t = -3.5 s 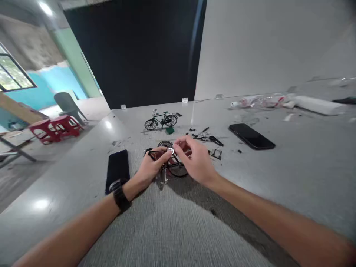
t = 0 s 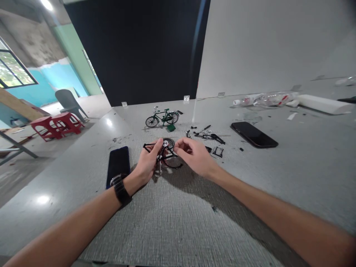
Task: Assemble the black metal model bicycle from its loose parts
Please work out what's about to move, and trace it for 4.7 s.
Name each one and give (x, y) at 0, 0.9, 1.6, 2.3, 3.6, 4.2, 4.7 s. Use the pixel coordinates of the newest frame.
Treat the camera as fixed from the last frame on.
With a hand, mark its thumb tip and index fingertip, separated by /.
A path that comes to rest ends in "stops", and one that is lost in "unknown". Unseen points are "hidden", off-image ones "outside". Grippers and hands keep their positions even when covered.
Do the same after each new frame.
spoked model bicycle wheel: (168, 143) (168, 143) (168, 143) (168, 143) (179, 150) stops
spoked model bicycle wheel: hidden (186, 145) (211, 129) (210, 131) (218, 134) (218, 134) (215, 130)
right hand: (174, 147)/(176, 152) (184, 150)/(185, 139) (210, 130)/(214, 124) (210, 129)/(207, 127) (179, 153)/(177, 146) (180, 146)/(176, 145) (211, 126)/(212, 123)

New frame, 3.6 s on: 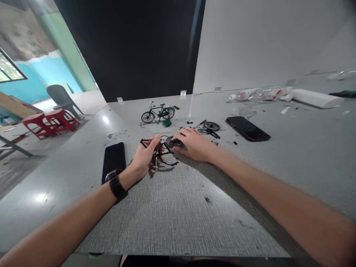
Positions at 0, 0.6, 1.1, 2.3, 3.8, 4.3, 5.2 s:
spoked model bicycle wheel: (212, 126) (212, 126) (209, 124) (213, 130) (163, 133) stops
right hand: (174, 147)/(172, 141) (175, 141)/(172, 139) (206, 120)/(208, 117) (216, 119)/(212, 118) (177, 142)/(174, 132) (176, 144)/(174, 135) (198, 128)/(194, 130)

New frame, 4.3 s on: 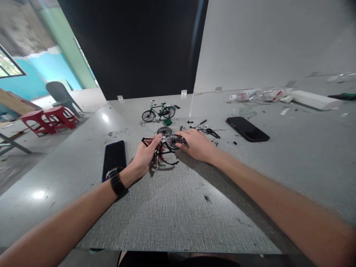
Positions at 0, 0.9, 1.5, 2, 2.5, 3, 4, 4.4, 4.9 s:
right hand: (177, 143)/(174, 134) (199, 128)/(195, 130) (185, 139)/(184, 141) (185, 139)/(186, 141) (185, 139)/(189, 141) (182, 136)/(179, 140) (176, 142)/(173, 144) stops

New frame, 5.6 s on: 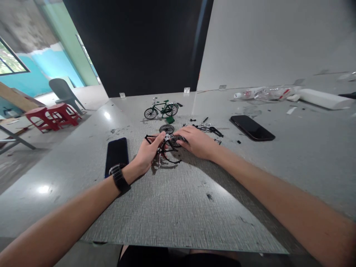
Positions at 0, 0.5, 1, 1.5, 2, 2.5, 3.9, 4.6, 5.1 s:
spoked model bicycle wheel: (177, 140) (178, 140) (178, 138) (178, 137) (174, 138) (176, 136) (179, 139) (175, 142) (173, 146)
right hand: (178, 141)/(172, 137) (177, 141)/(173, 132) (177, 139)/(174, 130) (174, 138)/(173, 128) (173, 137)/(168, 127) (176, 136)/(172, 126) (180, 137)/(172, 133) (176, 139)/(170, 135) (172, 145)/(171, 139)

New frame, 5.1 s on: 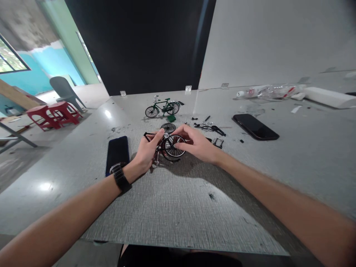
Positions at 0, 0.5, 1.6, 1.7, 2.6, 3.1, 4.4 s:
spoked model bicycle wheel: (175, 145) (175, 145) (170, 150) stops

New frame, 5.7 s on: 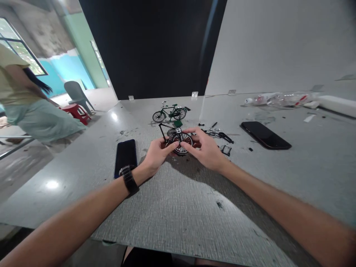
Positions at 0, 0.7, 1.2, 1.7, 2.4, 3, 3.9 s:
right hand: (182, 143)/(183, 133) (182, 144)/(182, 134) (181, 144)/(182, 133) (181, 144)/(183, 134) (179, 148)/(176, 136) (176, 156)/(175, 136) (178, 156)/(175, 137)

